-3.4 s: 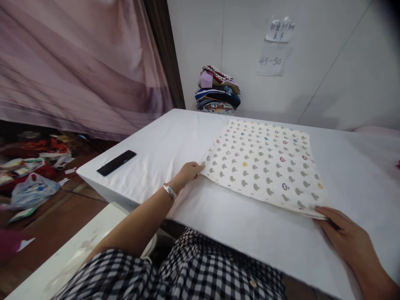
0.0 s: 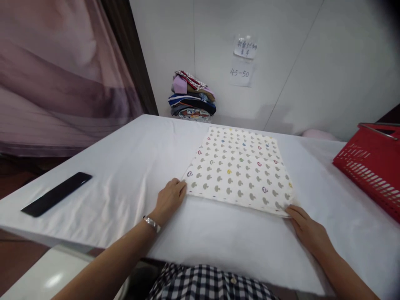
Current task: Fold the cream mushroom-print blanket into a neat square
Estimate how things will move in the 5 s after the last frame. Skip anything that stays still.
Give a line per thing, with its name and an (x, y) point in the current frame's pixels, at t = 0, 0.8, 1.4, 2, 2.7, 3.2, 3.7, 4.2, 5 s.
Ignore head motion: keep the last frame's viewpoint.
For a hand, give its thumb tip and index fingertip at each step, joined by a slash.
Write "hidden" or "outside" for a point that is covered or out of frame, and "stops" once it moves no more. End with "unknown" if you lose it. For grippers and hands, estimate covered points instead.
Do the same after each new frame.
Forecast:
left hand: (186, 187)/(187, 187) (222, 198)/(227, 195) (223, 192)/(228, 190) (219, 194)/(222, 194) (212, 192)/(220, 190) (212, 194)/(218, 194) (213, 188)/(221, 183) (212, 197)/(216, 196) (209, 194)/(213, 195)
right hand: (292, 217)/(284, 210) (254, 201)/(249, 196) (250, 200)/(243, 195) (248, 203)/(242, 200) (259, 203)/(251, 197) (255, 204)/(247, 199) (258, 199)/(250, 191) (257, 208)/(248, 202) (279, 214)/(273, 206)

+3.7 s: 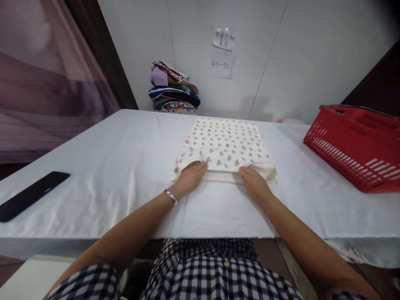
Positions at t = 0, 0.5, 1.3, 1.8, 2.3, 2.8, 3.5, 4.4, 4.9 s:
cream mushroom-print blanket: (224, 146) (224, 146) (225, 147) (226, 147) (225, 145) (229, 120) (222, 143) (224, 145) (224, 147)
left hand: (203, 171)/(209, 166) (202, 179)/(206, 179) (199, 177)/(203, 178) (194, 177)/(200, 178) (187, 173)/(195, 172) (185, 98)/(192, 97) (180, 170)/(186, 169) (186, 175)/(193, 173) (183, 178)/(184, 179)
right hand: (243, 175)/(236, 169) (243, 183)/(235, 180) (262, 186)/(257, 181) (268, 186)/(258, 181) (269, 186)/(258, 180) (277, 112)/(273, 114) (264, 178)/(255, 179) (240, 179)/(232, 177) (226, 180)/(219, 178)

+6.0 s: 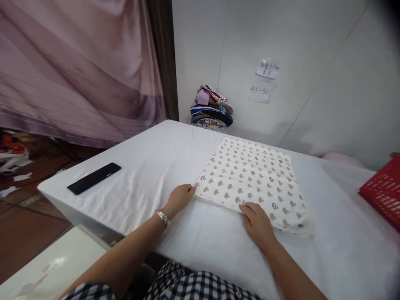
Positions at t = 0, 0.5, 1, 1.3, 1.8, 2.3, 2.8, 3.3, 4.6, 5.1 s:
cream mushroom-print blanket: (253, 177) (254, 174) (249, 174) (248, 173) (244, 179) (244, 179) (242, 179) (241, 178) (248, 177) (249, 176)
left hand: (195, 188)/(190, 197) (196, 190)/(193, 193) (189, 184)/(186, 184) (189, 184)/(188, 181) (186, 188)/(184, 186) (212, 182)/(213, 172) (210, 184)/(212, 172) (208, 185)/(212, 171) (214, 184)/(215, 173) (213, 181)/(212, 173)
right hand: (249, 215)/(239, 208) (249, 215)/(238, 208) (284, 233)/(272, 222) (297, 235)/(283, 224) unknown

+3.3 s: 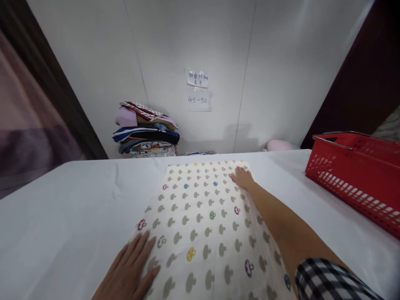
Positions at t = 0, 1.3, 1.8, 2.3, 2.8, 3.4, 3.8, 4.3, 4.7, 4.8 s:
cream mushroom-print blanket: (206, 220) (214, 216) (214, 217) (212, 223) (212, 223) (205, 229) (205, 228) (204, 230) stops
left hand: (153, 272)/(155, 240) (159, 273)/(159, 241) (155, 268)/(155, 244) (126, 256)/(132, 248) (121, 259)/(129, 249) (121, 259)/(129, 246) stops
right hand: (231, 175)/(234, 170) (165, 181)/(170, 173) (170, 180)/(166, 178) (167, 184)/(166, 184) (164, 184)/(162, 181) (157, 212)/(153, 209) (156, 208)/(154, 210) stops

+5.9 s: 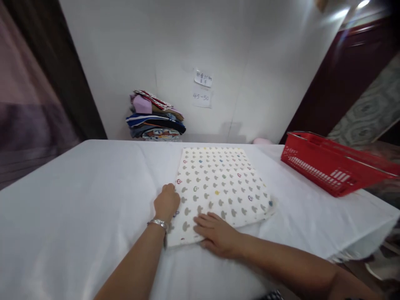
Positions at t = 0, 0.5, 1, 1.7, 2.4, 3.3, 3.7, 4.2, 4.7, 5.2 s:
left hand: (173, 193)/(175, 189) (175, 193)/(174, 189) (189, 214)/(187, 209) (282, 204)/(278, 203) (277, 200)/(275, 201) (275, 199)/(274, 202) (280, 201)/(277, 208) (278, 200)/(277, 208) (278, 198)/(279, 204) (280, 201)/(280, 204)
right hand: (202, 244)/(192, 229) (276, 230)/(265, 219) (274, 194)/(274, 198) (278, 194)/(276, 191) (280, 196)/(276, 190) (282, 197)/(277, 191) stops

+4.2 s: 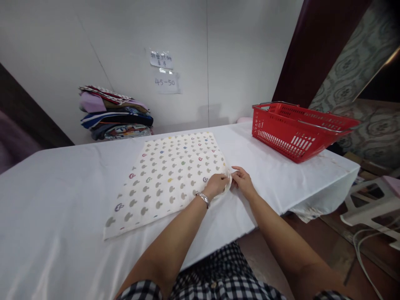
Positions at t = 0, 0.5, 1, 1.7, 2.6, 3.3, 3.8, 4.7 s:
left hand: (228, 179)/(227, 187) (228, 176)/(230, 182) (229, 179)/(231, 182) (220, 175)/(223, 167) (223, 179)/(227, 170) (227, 180)/(228, 169) (230, 181)/(231, 171) (221, 176)/(223, 165)

